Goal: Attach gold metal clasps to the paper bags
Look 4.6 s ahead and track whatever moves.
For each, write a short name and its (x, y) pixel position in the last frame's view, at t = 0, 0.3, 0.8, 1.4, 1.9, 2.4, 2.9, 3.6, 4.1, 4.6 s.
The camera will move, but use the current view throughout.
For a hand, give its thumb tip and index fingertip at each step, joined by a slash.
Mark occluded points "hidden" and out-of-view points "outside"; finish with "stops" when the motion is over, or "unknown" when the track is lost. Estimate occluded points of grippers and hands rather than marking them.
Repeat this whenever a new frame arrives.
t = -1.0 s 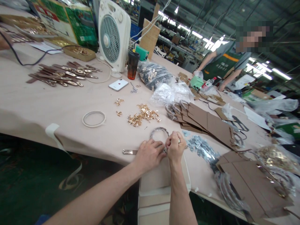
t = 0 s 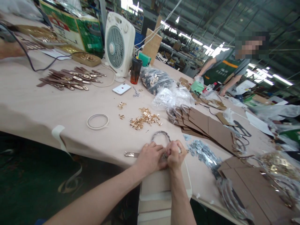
white cylindrical pressing tool: (167, 154) (178, 157) (168, 159) (168, 155) (168, 153) (172, 151) (168, 157) (179, 165) (163, 165) (154, 166)
left hand: (169, 164)/(166, 154) (169, 166)/(167, 152) (168, 164)/(168, 152) (165, 157)/(166, 154) (169, 164)/(165, 154) (166, 161)/(165, 155) (167, 163)/(165, 156) (160, 175)/(164, 150) (152, 158)/(159, 148) (151, 157)/(158, 149)
right hand: (181, 144)/(178, 154) (191, 149)/(186, 158) (183, 156)/(178, 164) (171, 146)/(168, 154) (179, 135)/(176, 145) (171, 141)/(169, 150) (175, 146)/(173, 157) (200, 156)/(192, 162) (182, 158)/(174, 167) (172, 162)/(164, 170)

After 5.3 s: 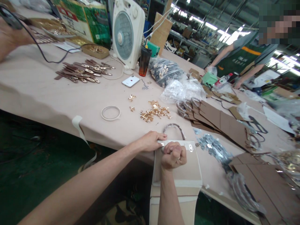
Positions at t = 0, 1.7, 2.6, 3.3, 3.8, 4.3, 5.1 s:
white cylindrical pressing tool: (166, 151) (170, 144) (216, 163) stops
long cream tape strip: (83, 137) (83, 137) (83, 137) (83, 137) (79, 149) (73, 169) (157, 166)
left hand: (161, 146)/(170, 142) (166, 157)/(167, 147) (165, 152)/(170, 137) (128, 165)/(132, 157) (61, 122)/(69, 124) (80, 131)/(83, 134) (157, 172)/(154, 176)
right hand: (178, 146)/(171, 153) (183, 135)/(177, 146) (232, 155)/(231, 156) (167, 166)/(166, 161) unknown

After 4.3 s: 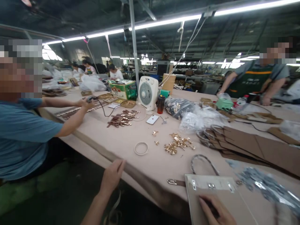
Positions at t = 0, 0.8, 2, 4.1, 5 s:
long cream tape strip: (117, 201) (194, 204) (184, 196) hidden (204, 220)
left hand: (126, 163)/(126, 166) (193, 205)/(191, 212) (188, 191)/(186, 201) (209, 215)/(209, 186) (207, 214)/outside

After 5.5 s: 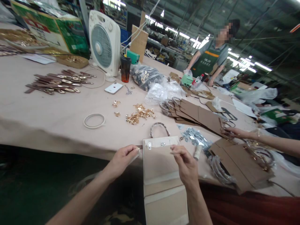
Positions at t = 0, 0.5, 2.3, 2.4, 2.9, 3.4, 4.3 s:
long cream tape strip: (135, 157) (107, 168) hidden hidden (144, 156) (124, 175) (99, 169)
left hand: (141, 150)/(140, 156) (144, 151)/(145, 156) (146, 151)/(144, 134) (147, 152)/(146, 135) (146, 159)/(153, 144) (140, 156)/(140, 162) (136, 149)/(138, 154)
right hand: (174, 154)/(173, 155) (164, 143)/(163, 144) (198, 139)/(195, 135) (180, 144)/(178, 138) (147, 161)/(143, 158) (150, 170)/(146, 172) (152, 140)/(150, 141)

